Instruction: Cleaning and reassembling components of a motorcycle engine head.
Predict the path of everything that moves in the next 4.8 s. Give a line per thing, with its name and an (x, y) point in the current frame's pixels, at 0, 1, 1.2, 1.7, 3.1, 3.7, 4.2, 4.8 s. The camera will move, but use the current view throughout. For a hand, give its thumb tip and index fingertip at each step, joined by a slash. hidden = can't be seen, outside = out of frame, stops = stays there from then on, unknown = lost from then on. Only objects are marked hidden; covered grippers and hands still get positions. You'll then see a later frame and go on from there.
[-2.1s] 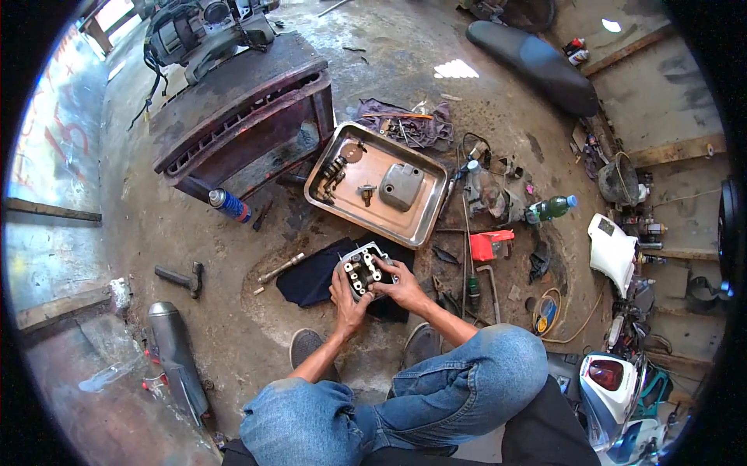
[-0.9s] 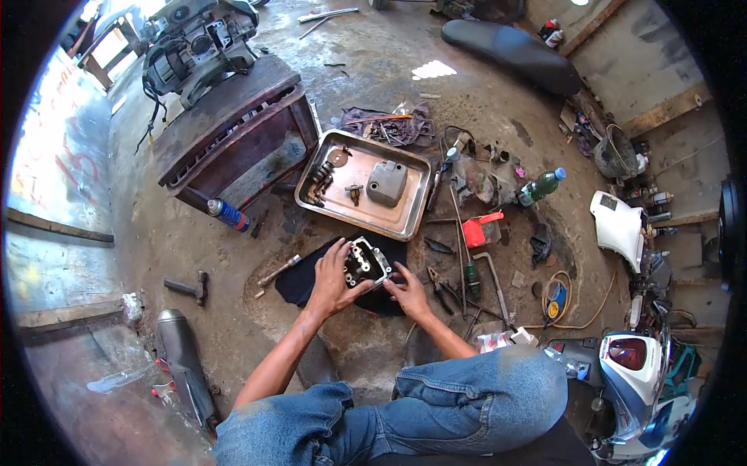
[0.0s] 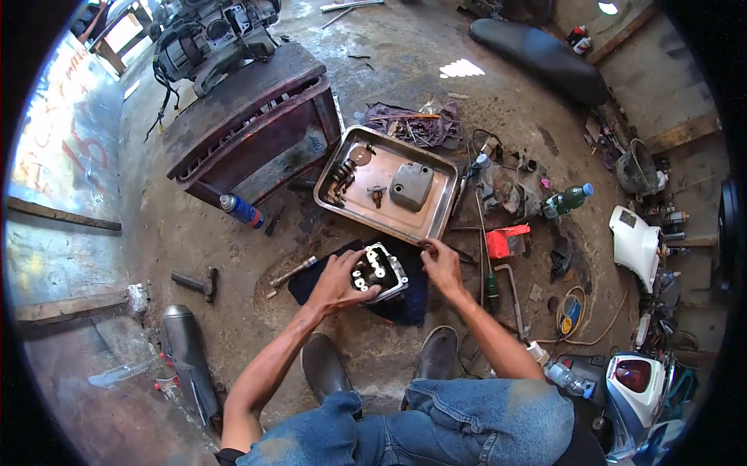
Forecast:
steel camshaft with bearings: (343, 172) (343, 172) (343, 172) (343, 172) (343, 172) (276, 231) (246, 241) (260, 236)
blue spray can: (243, 211) (243, 211) (243, 211) (243, 211) (243, 211) (243, 211) (234, 207) (297, 204)
left hand: (375, 293)/(361, 253) (367, 288)/(352, 243) (389, 291)/(386, 247) (390, 303)/(384, 258) (336, 275)/(335, 264) (253, 223)/(274, 217) (226, 233)/(253, 222) (268, 231)/(261, 217)
right hand: (423, 251)/(421, 241) (420, 270)/(423, 266) (433, 263)/(434, 257) (422, 273)/(426, 270) (358, 177)/(348, 167) (306, 219)/(301, 199) (234, 219)/(231, 185) (299, 189)/(296, 180)

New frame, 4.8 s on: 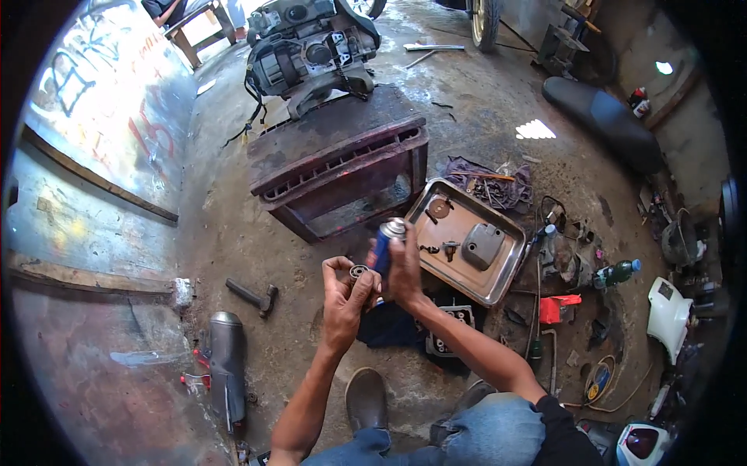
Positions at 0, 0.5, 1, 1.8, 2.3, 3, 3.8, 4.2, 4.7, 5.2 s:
steel camshaft with bearings: (358, 277) (415, 280) (417, 293) (405, 294) (398, 288) (398, 290) (398, 285) stops
blue spray can: (386, 248) (472, 310) (461, 310) (442, 296) stops
left hand: (366, 273)/(357, 256) (429, 277)/(409, 252) (425, 290)/(411, 266) (414, 295)/(396, 267) (407, 293)/(395, 269) (407, 289)/(394, 263) (403, 292)/(391, 267) stops
right hand: (394, 236)/(388, 224) (490, 268)/(459, 284) (456, 294)/(452, 284) (422, 286)/(430, 285) (419, 280)/(426, 278) stops

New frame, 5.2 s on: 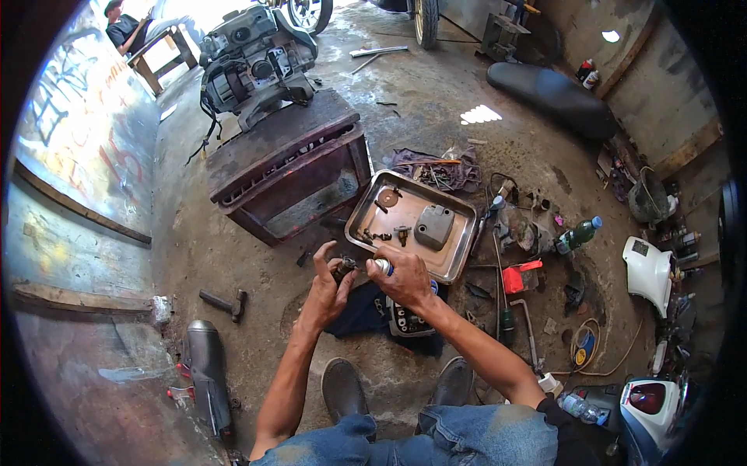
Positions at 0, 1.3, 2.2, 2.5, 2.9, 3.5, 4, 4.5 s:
blue spray can: (390, 271) (391, 273) (394, 273) (392, 271) (393, 272) (395, 272) (394, 273) (422, 282)
left hand: (353, 273)/(337, 257) (353, 277)/(338, 250) (353, 277)/(338, 242) (355, 278)/(345, 243) (354, 277)/(340, 246) (360, 278)/(348, 257) (361, 280)/(349, 258) (349, 263)/(352, 251)
right hand: (367, 264)/(376, 259) (373, 263)/(381, 262) (375, 264)/(384, 261) (373, 263)/(382, 261) (375, 263)/(383, 262) (377, 263)/(385, 263) (377, 265)/(384, 264) (402, 280)/(414, 270)

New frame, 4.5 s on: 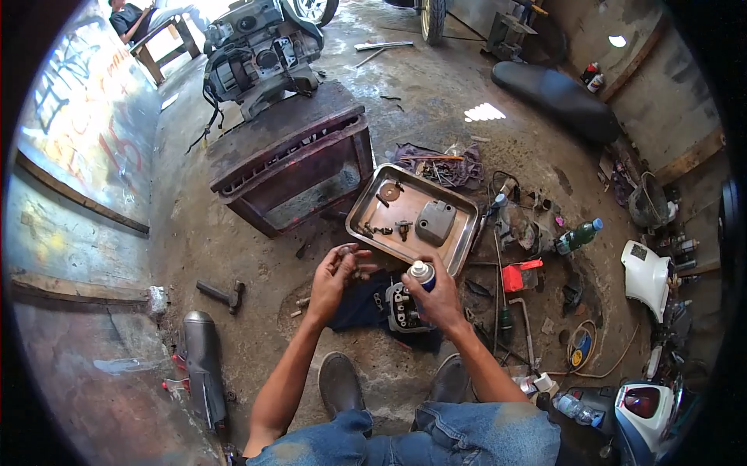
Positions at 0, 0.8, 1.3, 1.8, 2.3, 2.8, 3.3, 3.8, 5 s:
steel camshaft with bearings: (348, 263) (389, 276) (370, 260) (372, 263) (375, 267) (373, 264) stops
left hand: (351, 256)/(353, 244) (377, 267)/(385, 278) (360, 261)/(378, 263) (375, 270)/(378, 261) (385, 273)/(386, 262) (381, 273)/(378, 262) (394, 283)/(378, 259) (387, 277)/(376, 258) (384, 277)/(373, 257)

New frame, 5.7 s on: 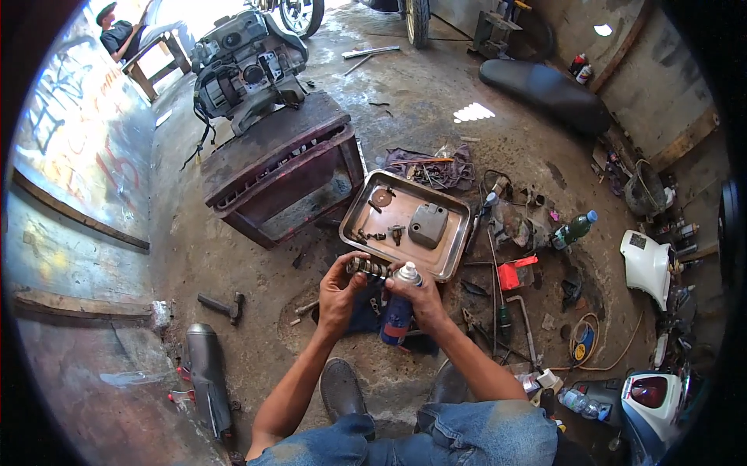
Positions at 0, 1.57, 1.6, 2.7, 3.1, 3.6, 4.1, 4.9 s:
blue spray can: (400, 305) (409, 280) stops
left hand: (367, 274)/(367, 258) (375, 275)/(365, 251) (377, 276)/(367, 251) (383, 289)/(358, 248) (378, 282)/(359, 247) (381, 282)/(354, 244) stops
right hand: (389, 283)/(390, 274) (392, 269)/(396, 265) stops

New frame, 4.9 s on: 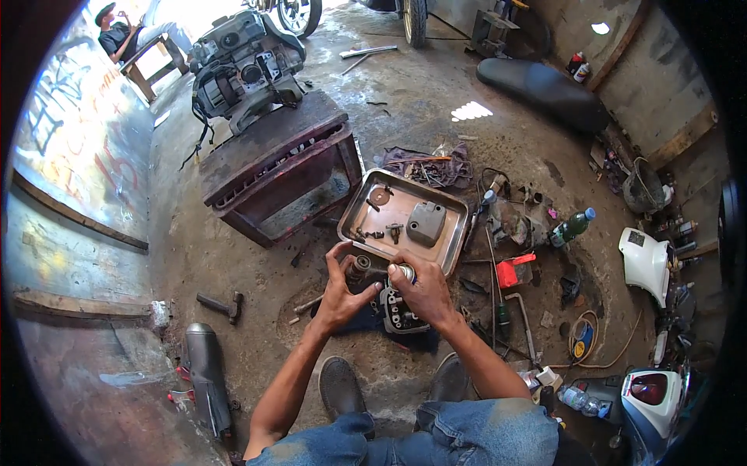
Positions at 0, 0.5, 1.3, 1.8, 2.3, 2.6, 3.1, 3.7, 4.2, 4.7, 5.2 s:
steel camshaft with bearings: (358, 268) (359, 267) (359, 268) (352, 268) (353, 268) (353, 267) (356, 265) (361, 266) (401, 278) (462, 290) (439, 299)
blue spray can: (407, 277) (409, 278) (411, 277) (488, 277) (565, 293) (564, 299) (562, 298) stops
left hand: (380, 284)/(351, 243) (376, 278)/(350, 244) (371, 271)/(351, 243) (366, 274)/(339, 244) (364, 267)/(336, 242) (382, 286)/(343, 240) (366, 271)/(340, 241) (355, 257)/(373, 255) (382, 270)/(389, 263) (331, 279)/(325, 262) (358, 313)/(341, 303)
right hand: (392, 267)/(396, 267) (392, 267)/(396, 267) (394, 266)/(398, 267) (484, 264)/(502, 255) (575, 280)/(587, 287) (564, 285)/(581, 291) (572, 279)/(589, 285) (463, 280)/(472, 258) (404, 295)/(409, 274) (473, 291)/(470, 290) (450, 295)/(450, 293)

